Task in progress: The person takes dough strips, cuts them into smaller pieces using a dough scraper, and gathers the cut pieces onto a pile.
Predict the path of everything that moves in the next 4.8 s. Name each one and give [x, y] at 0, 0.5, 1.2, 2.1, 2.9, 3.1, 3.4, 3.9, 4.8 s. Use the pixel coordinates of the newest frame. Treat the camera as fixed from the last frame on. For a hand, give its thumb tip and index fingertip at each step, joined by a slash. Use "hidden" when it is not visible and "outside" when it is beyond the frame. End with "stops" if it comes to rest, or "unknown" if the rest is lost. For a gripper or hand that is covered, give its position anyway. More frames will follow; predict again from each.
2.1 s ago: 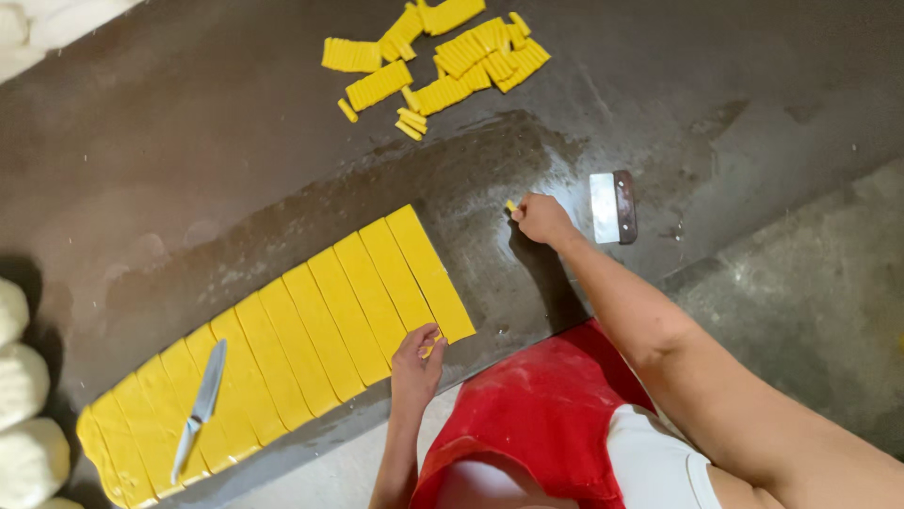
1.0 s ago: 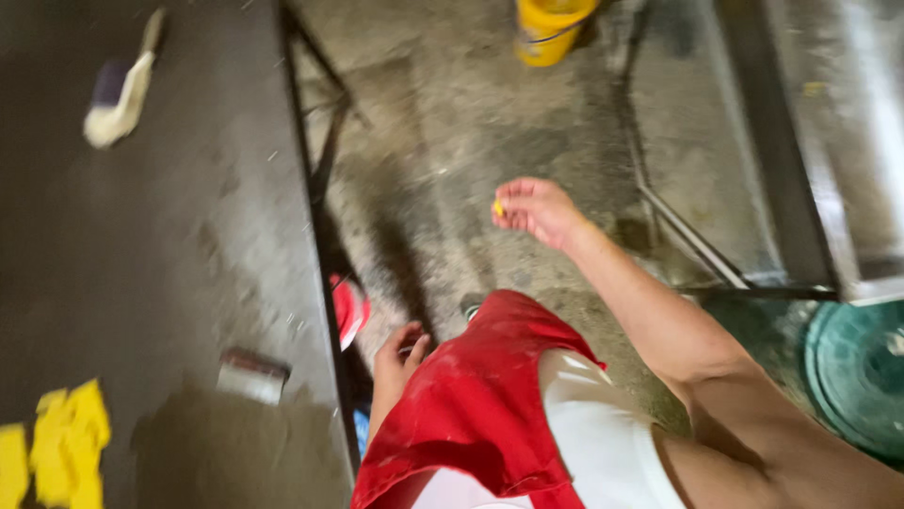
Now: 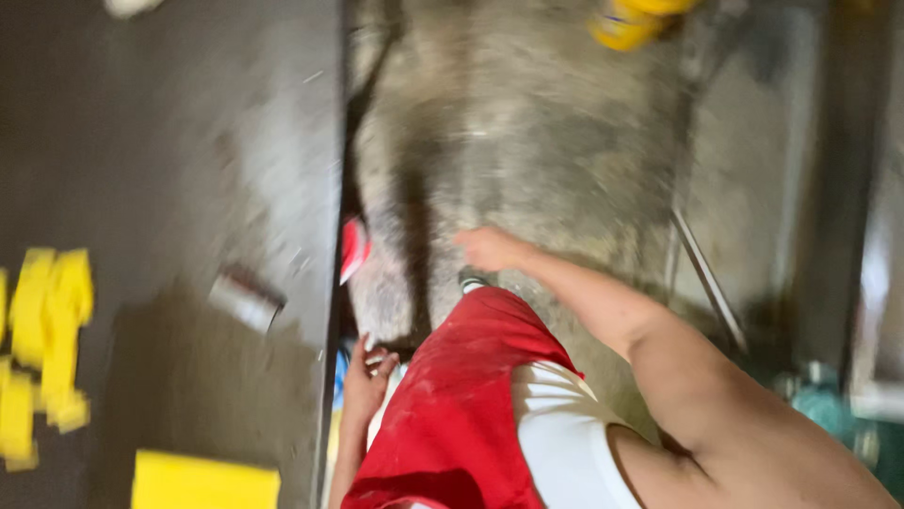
metal dough scraper with brown handle: [246, 298] [246, 298] [246, 298] [246, 298] [272, 302] [227, 378] outside outside outside
yellow dough strip: [206, 472] [206, 472] [248, 447] [272, 367] [284, 345] [284, 345] [273, 325] stops
left hand: [393, 358]/[369, 334] [259, 391]/[203, 397] [234, 392]/[219, 382] [268, 414]/[266, 413] [267, 430]/[244, 435] [275, 415]/[266, 413] [267, 414]/[253, 412] [262, 420]/[251, 418] [270, 413]/[255, 413]
right hand: [468, 257]/[456, 243] [465, 213]/[457, 203] [356, 340]/[338, 327] [281, 284]/[285, 275] [318, 228]/[310, 199] [283, 275]/[262, 260] [211, 412]/[178, 402] [227, 409]/[191, 404] [230, 402]/[195, 395]

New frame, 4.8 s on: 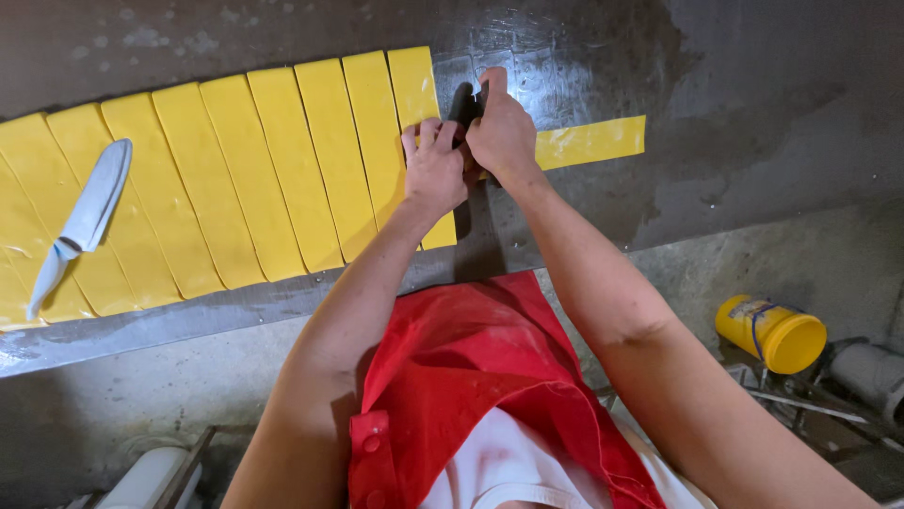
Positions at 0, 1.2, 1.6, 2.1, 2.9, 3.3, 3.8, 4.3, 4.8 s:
metal dough scraper with brown handle: [482, 105] [524, 56] [514, 77] [539, 93] [552, 80] [559, 75] [577, 27] [571, 28] [573, 87]
yellow dough strip: [565, 146] [575, 141] [573, 153] [579, 150] [582, 148] [578, 149] [586, 144] [581, 150] [589, 153]
left hand: [478, 170]/[470, 151] [482, 170]/[485, 128] [476, 170]/[472, 136] [491, 173]/[487, 145] [485, 176]/[485, 153] [488, 178]/[494, 148] [495, 179]/[491, 144] [489, 181]/[489, 153] [495, 179]/[492, 165]
right hand: [485, 122]/[491, 79] [494, 92]/[499, 50] [492, 105]/[499, 63] [502, 124]/[510, 83] [506, 112]/[517, 71] [508, 122]/[513, 81] [507, 76]/[515, 32] [505, 88]/[514, 42] [518, 128]/[525, 87]

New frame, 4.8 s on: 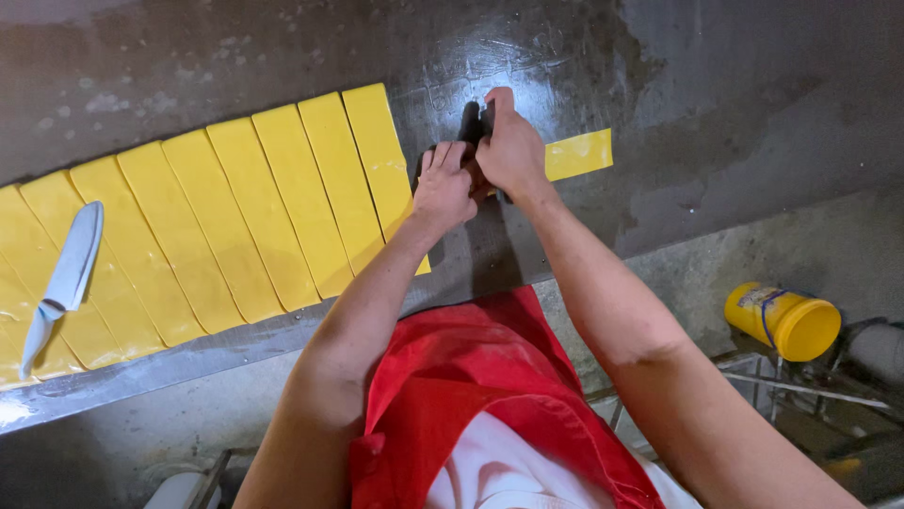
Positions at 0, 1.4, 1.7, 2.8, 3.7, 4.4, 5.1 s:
metal dough scraper with brown handle: [489, 124] [509, 117] [490, 73] [522, 105] [526, 97] [545, 54] [528, 94]
yellow dough strip: [568, 157] [582, 148] [577, 156] [594, 159] [596, 146] [591, 166] [591, 166]
long row of cut yellow dough pieces: hidden [429, 183] [486, 176] [441, 193] [440, 188] [494, 179] [472, 20]
left hand: [475, 192]/[471, 178] [489, 192]/[486, 169] [498, 191]/[490, 150] [503, 187]/[507, 151] [514, 184]/[517, 147] [471, 194]/[461, 151] [435, 45]/[444, 10]
right hand: [491, 141]/[493, 100] [507, 138]/[510, 97] [494, 86]/[496, 41] [519, 112]/[527, 74] [524, 119]/[528, 78] [514, 141]/[523, 86] [518, 33]/[505, 11]

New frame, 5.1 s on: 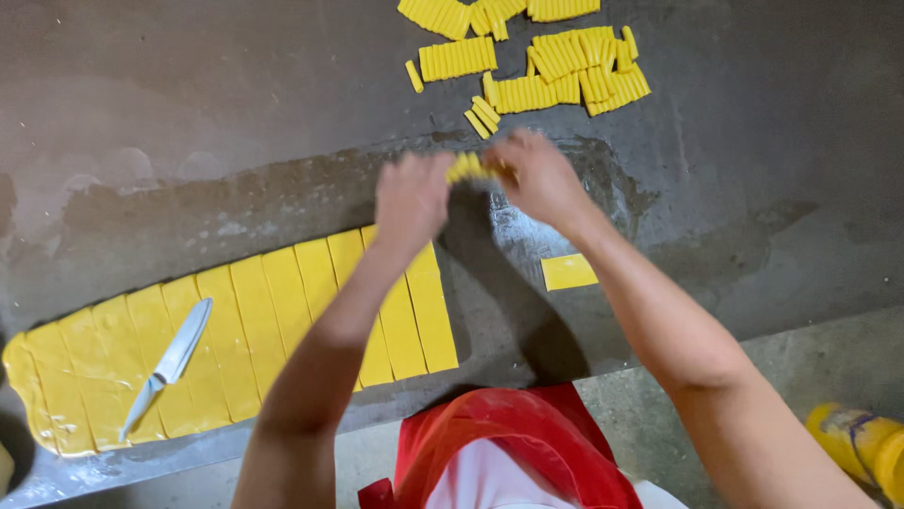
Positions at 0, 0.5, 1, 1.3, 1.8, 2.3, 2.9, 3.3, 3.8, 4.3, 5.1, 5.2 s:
metal dough scraper with brown handle: [514, 215] [546, 180] [556, 195] [670, 235] [626, 269] [477, 251] [462, 206] [482, 239] [483, 209] [489, 243] [501, 208] [508, 210]
yellow dough strip: [571, 271] [571, 271] [571, 271] [569, 297] [512, 324] [528, 289] [513, 274] [526, 270] [508, 280] [532, 281] [516, 282] [522, 283]
long row of cut yellow dough pieces: [469, 168] [405, 68] [405, 68] hidden hidden hidden hidden hidden hidden hidden hidden hidden
left hand: [443, 185]/[448, 164] [476, 306]/[467, 278] [523, 288]/[495, 268] [535, 288]/[517, 279] [456, 313]/[436, 294] [485, 290]/[480, 276] [479, 290]/[477, 275] [489, 293]/[481, 273] [487, 293]/[482, 270] [490, 299]/[484, 261] [494, 308]/[491, 284] [501, 296]/[499, 264]
right hand: [503, 175]/[492, 162] [563, 205]/[575, 181] [563, 211]/[557, 198] [667, 264]/[667, 239] [624, 272]/[627, 254] [478, 257]/[476, 226] [463, 214]/[465, 191] [487, 246]/[488, 221] [483, 211]/[487, 189] [490, 247]/[491, 221] [505, 214]/[511, 198] [512, 212]/[515, 188]

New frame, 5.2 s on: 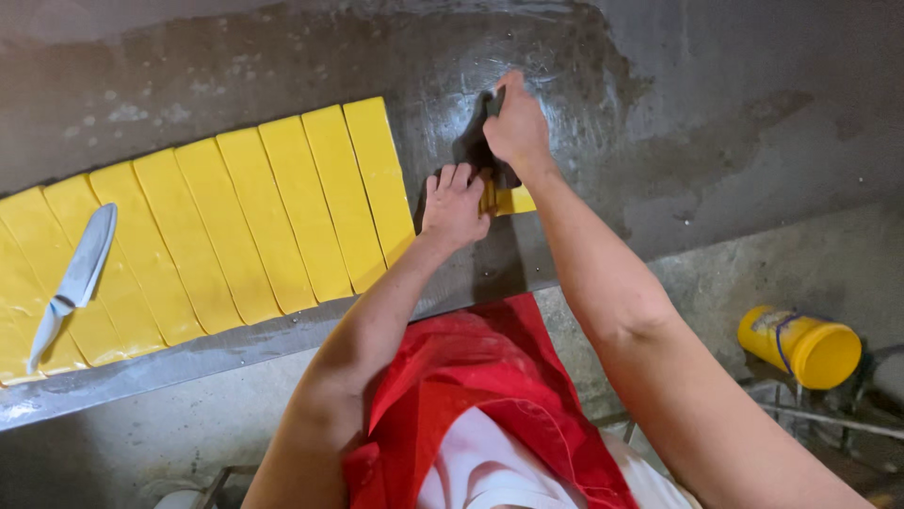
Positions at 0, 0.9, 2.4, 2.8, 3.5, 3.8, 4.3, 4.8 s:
metal dough scraper with brown handle: [497, 110] [511, 133] [529, 136] [529, 98] [535, 122] [548, 137] [562, 140] [570, 139]
yellow dough strip: [517, 199] [521, 187] [536, 192] [557, 195] [556, 206] [549, 199] [579, 214] [579, 214]
short row of cut yellow dough pieces: hidden hidden hidden [510, 194] [520, 199] [516, 192] [524, 207] [505, 204]
left hand: [486, 212]/[485, 176] [499, 208]/[499, 176] [506, 207]/[503, 179] [504, 219]/[502, 182] [500, 229]/[499, 203] [512, 212]/[514, 185] [521, 224]/[520, 191] [483, 209]/[485, 180]
right hand: [502, 112]/[506, 81] [508, 145]/[512, 115] [519, 149]/[522, 119] [515, 104]/[518, 73] [518, 123]/[525, 94] [525, 144]/[533, 113] [539, 120]/[547, 92] [510, 207]/[501, 186]

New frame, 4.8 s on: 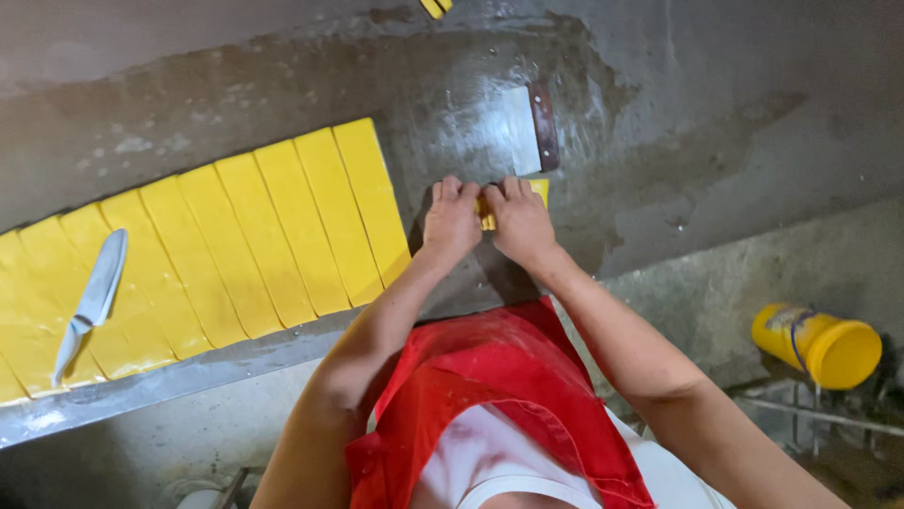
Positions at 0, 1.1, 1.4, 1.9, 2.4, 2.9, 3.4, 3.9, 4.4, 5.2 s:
metal dough scraper with brown handle: [528, 129] [528, 129] [528, 129] [528, 129] [532, 188] [372, 221] [331, 169] [338, 114] [336, 143] [344, 137]
yellow dough strip: [538, 194] [538, 194] [538, 194] [538, 194] [493, 279] [377, 240] [365, 216] [362, 187] [360, 199] [380, 196]
short row of cut yellow dough pieces: [487, 212] outside outside outside outside hidden hidden hidden hidden hidden
pair of yellow dough sticks: hidden [408, 106] [401, 104] [369, 15] [369, 15] hidden hidden hidden hidden hidden
left hand: [473, 219]/[474, 191] [411, 99]/[367, 62] [403, 115]/[392, 82] [473, 215]/[451, 210] [469, 227]/[451, 216] [416, 208]/[422, 181] [429, 201]/[421, 181] [427, 199]/[426, 159] [427, 199]/[422, 180] [440, 200]/[431, 192]
right hand: [498, 216]/[489, 196] [610, 200]/[610, 182] [628, 200]/[631, 180] [535, 161]/[535, 147] [500, 128]/[511, 109] [430, 158]/[432, 128] [426, 153]/[430, 125] [423, 111]/[427, 84] [434, 144]/[436, 116] [442, 147]/[441, 118]

